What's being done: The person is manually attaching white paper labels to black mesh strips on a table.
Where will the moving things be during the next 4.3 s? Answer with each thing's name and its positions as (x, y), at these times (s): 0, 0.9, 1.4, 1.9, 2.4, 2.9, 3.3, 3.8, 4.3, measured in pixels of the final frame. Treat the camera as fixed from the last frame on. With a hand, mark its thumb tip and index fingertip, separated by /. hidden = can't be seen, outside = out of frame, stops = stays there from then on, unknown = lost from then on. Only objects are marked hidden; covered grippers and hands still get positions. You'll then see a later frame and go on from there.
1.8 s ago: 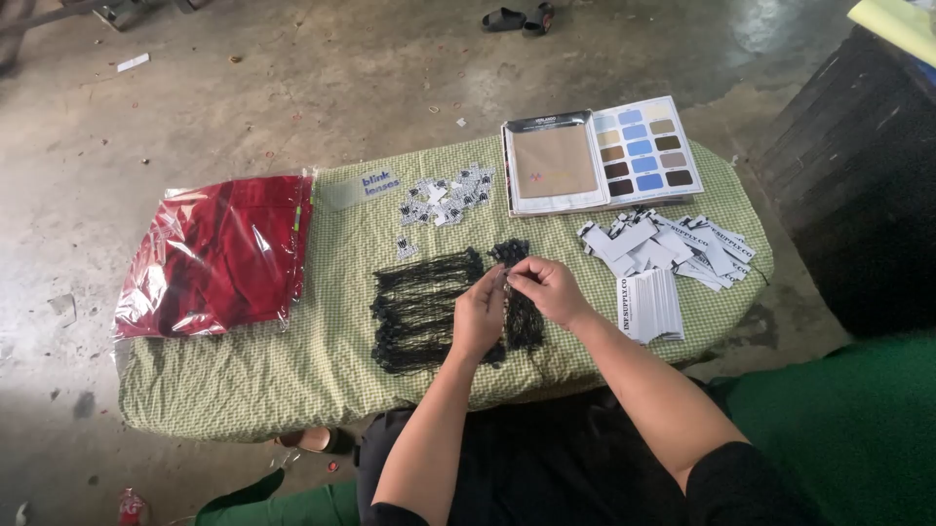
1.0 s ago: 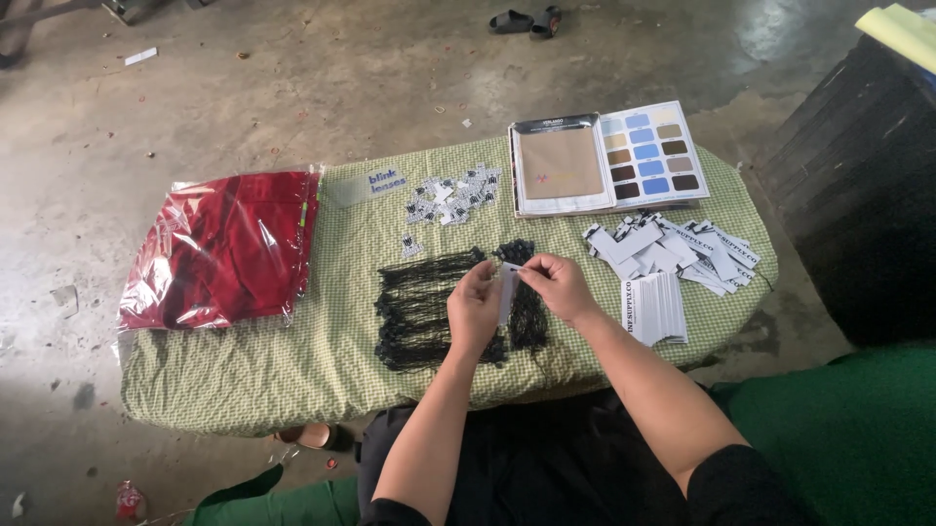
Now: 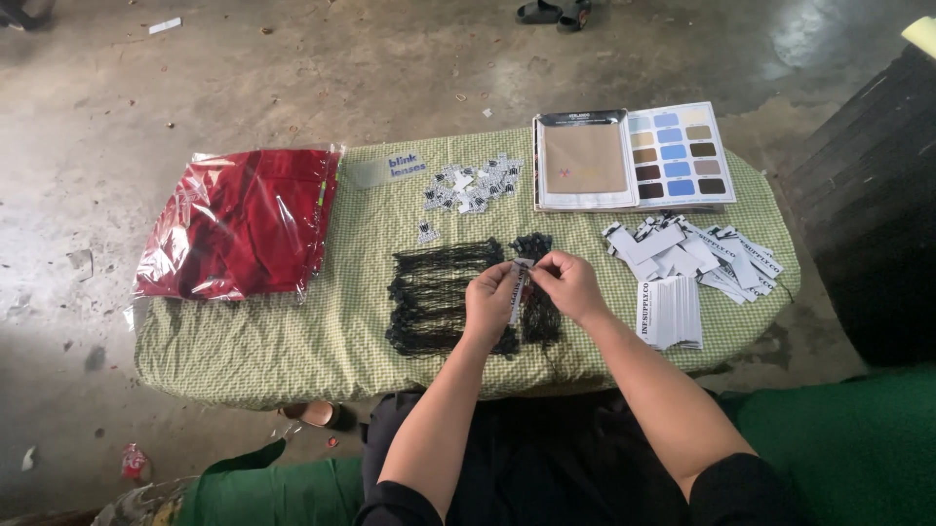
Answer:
left hand: (507, 272)/(514, 264) (520, 277)/(518, 263) (521, 272)/(533, 275) (521, 287)/(521, 257) (513, 283)/(512, 262) (505, 271)/(521, 271) (516, 272)/(517, 261) (502, 271)/(514, 265) (503, 270)/(507, 263)

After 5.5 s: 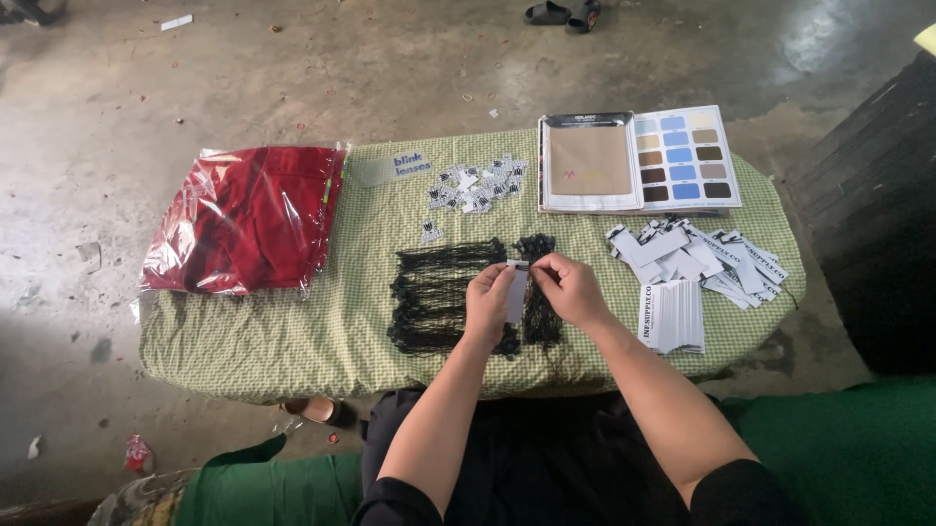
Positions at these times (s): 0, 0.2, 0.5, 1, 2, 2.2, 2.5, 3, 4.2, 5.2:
white printed paper label: (516, 292) (516, 292) (514, 292) (513, 291) (519, 292) (518, 285) (519, 291) (520, 298) (543, 314) (532, 303)

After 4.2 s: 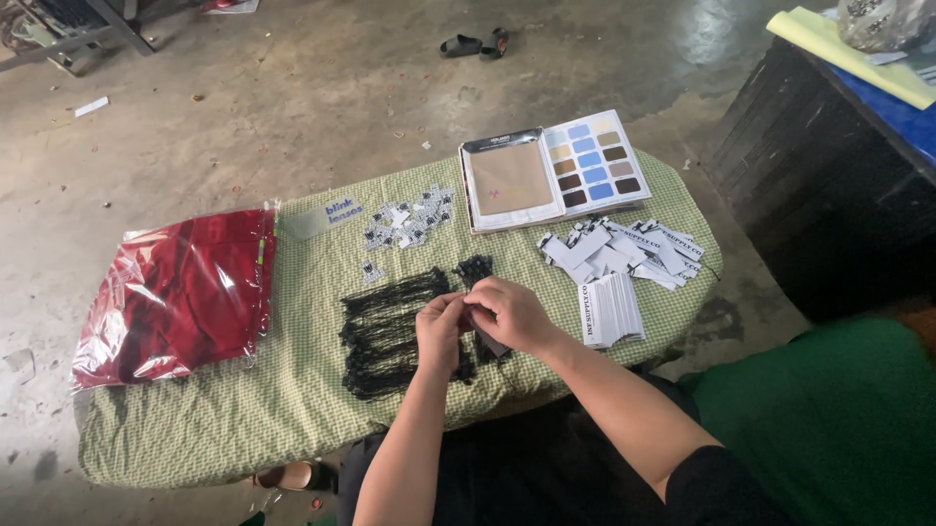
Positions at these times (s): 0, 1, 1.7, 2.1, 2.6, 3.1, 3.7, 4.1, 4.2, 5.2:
white printed paper label: (487, 333) (474, 325) (500, 337) (477, 334) (479, 335) (470, 344) (472, 334) (475, 325) (477, 328) (569, 278)
left hand: (461, 299)/(467, 297) (458, 291)/(465, 303) (479, 305)/(480, 309) (464, 300)/(476, 305) (478, 323)/(477, 330) (454, 310)/(466, 317) (465, 302)/(466, 295) (468, 303)/(468, 299) (473, 306)/(471, 303) (458, 303)/(458, 296)
right hand: (471, 306)/(467, 303) (471, 304)/(464, 298) (489, 298)/(474, 300) (479, 300)/(471, 298) (475, 307)/(469, 309) (471, 313)/(457, 308) (467, 305)/(471, 309) (475, 290)/(477, 295) (474, 286)/(476, 293) (569, 251)/(558, 243)

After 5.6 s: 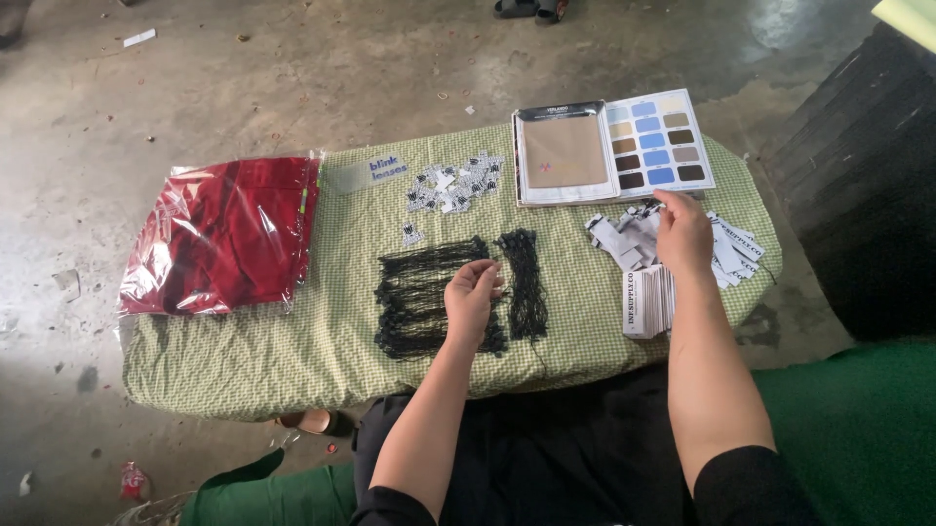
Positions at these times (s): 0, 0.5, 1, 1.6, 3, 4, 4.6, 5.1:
white printed paper label: (633, 304) (635, 302) (643, 289) (571, 254) (478, 275) (482, 266) (465, 261) (499, 276)
left hand: (491, 271)/(493, 264) (482, 269)/(486, 264) (462, 269)/(468, 266) (504, 272)/(513, 275) (477, 268)/(479, 259) (477, 257)/(481, 252) (456, 255)/(460, 250) (496, 268)/(502, 269)
right hand: (666, 210)/(655, 195) (633, 284)/(642, 270) (658, 264)/(663, 278) (594, 238)/(596, 235) (549, 256)/(546, 256) (540, 282)/(536, 281) (560, 280)/(559, 281) (549, 267)/(546, 267)

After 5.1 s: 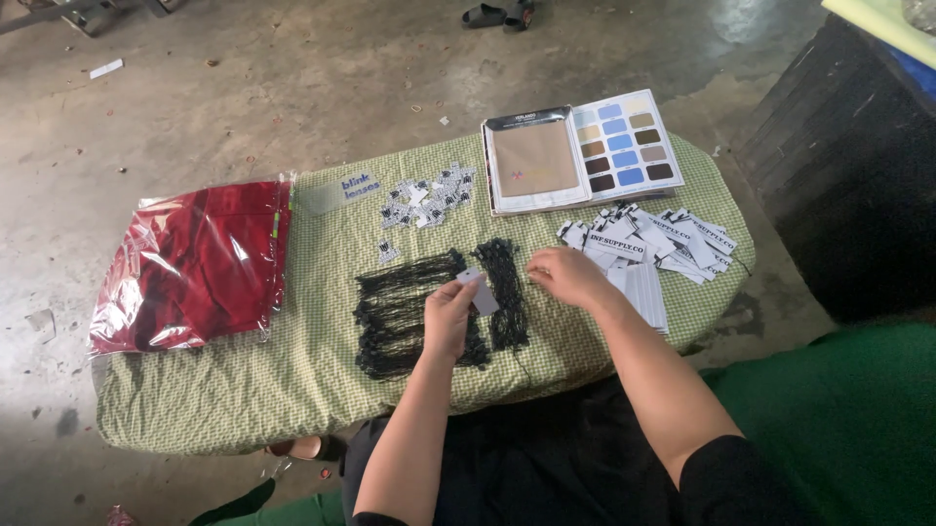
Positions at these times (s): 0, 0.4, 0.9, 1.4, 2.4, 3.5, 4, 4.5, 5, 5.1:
white printed paper label: (478, 291) (494, 302) (489, 298) (480, 297) (482, 295) (495, 305) (493, 307) (493, 304) (485, 304) (483, 304)
left hand: (476, 282)/(482, 283) (490, 289)/(497, 292) (485, 287)/(492, 289) (475, 285)/(481, 287) (484, 289)/(482, 283) (493, 292)/(492, 290) (492, 295)/(496, 290) (491, 304)/(490, 314) (494, 294)/(497, 313) (494, 292)/(499, 308)
right hand: (529, 277)/(526, 277) (489, 281)/(486, 293) (495, 296)/(490, 291) (498, 276)/(492, 280) (492, 281)/(491, 289) (500, 272)/(500, 273) (501, 282)/(501, 280) (506, 285)/(487, 281) (505, 298)/(502, 297) (504, 303)/(505, 303)

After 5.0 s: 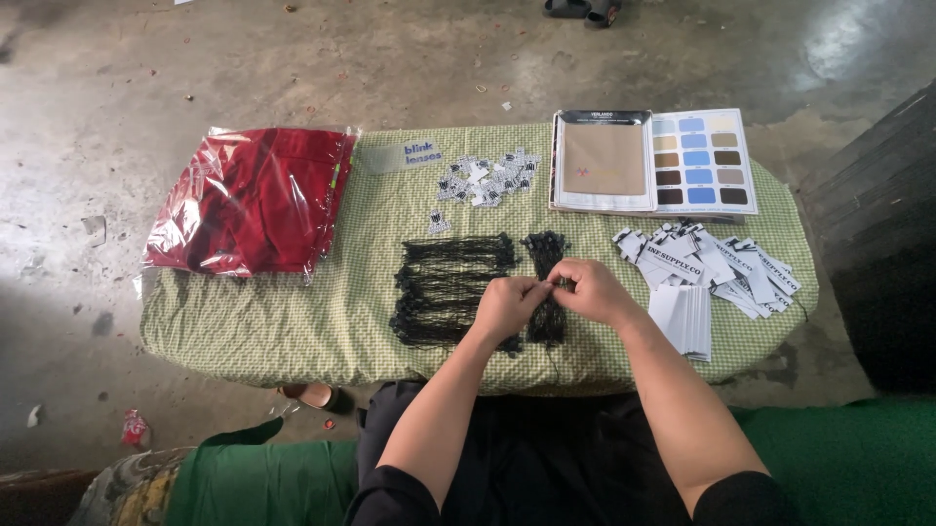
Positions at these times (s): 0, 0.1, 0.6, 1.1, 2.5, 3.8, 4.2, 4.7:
white printed paper label: (531, 292) (529, 292) (522, 290) (484, 274) (538, 285) (529, 288) (535, 281) (526, 287)
left hand: (543, 284)/(541, 303) (542, 282)/(544, 299) (525, 263)/(531, 271) (474, 244)/(480, 249) (544, 267)/(549, 258) (522, 257)/(530, 253) stops
right hand: (552, 290)/(548, 289) (550, 295)/(551, 295) (543, 296)/(555, 297) (576, 286)/(582, 290) (555, 255)/(551, 258) (540, 265)/(537, 265) (543, 260)/(537, 260) (544, 260)/(544, 258)

